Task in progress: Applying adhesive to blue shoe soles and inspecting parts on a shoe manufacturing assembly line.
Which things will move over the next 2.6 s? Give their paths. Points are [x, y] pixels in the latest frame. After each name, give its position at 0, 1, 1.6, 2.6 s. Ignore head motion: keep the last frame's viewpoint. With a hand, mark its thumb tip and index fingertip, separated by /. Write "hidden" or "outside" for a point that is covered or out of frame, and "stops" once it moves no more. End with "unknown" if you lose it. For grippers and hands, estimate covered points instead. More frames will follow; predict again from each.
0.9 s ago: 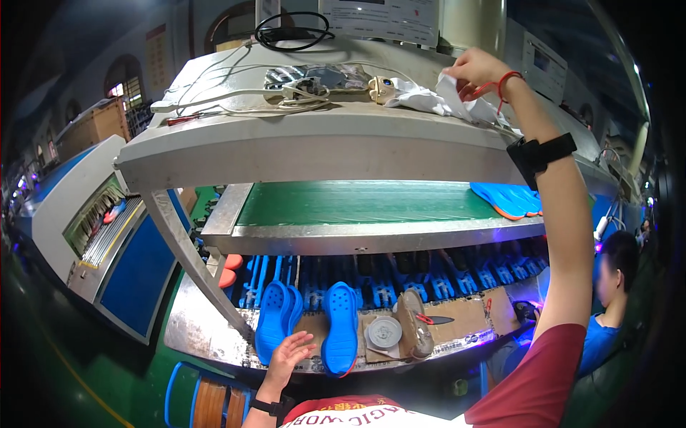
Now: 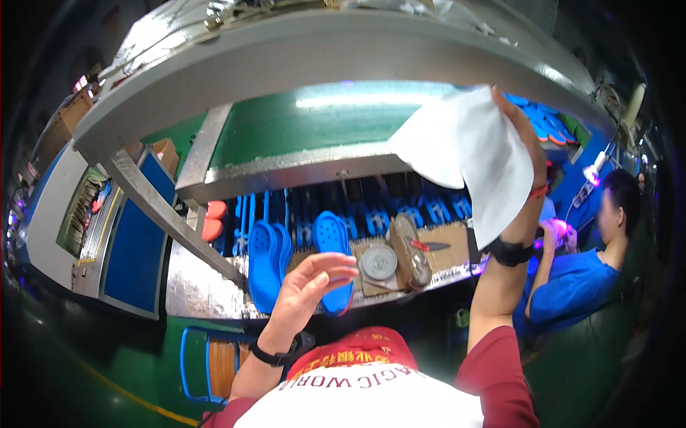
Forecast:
white cloth: [472, 150] [335, 284] [325, 258] [369, 244]
left hand: [325, 276]/[342, 259] [307, 246]/[371, 252] [297, 244]/[360, 245] [277, 250]/[333, 249]
right hand: [501, 94]/[474, 100] [331, 271]/[335, 268] [331, 254]/[328, 256] [392, 236]/[367, 233]

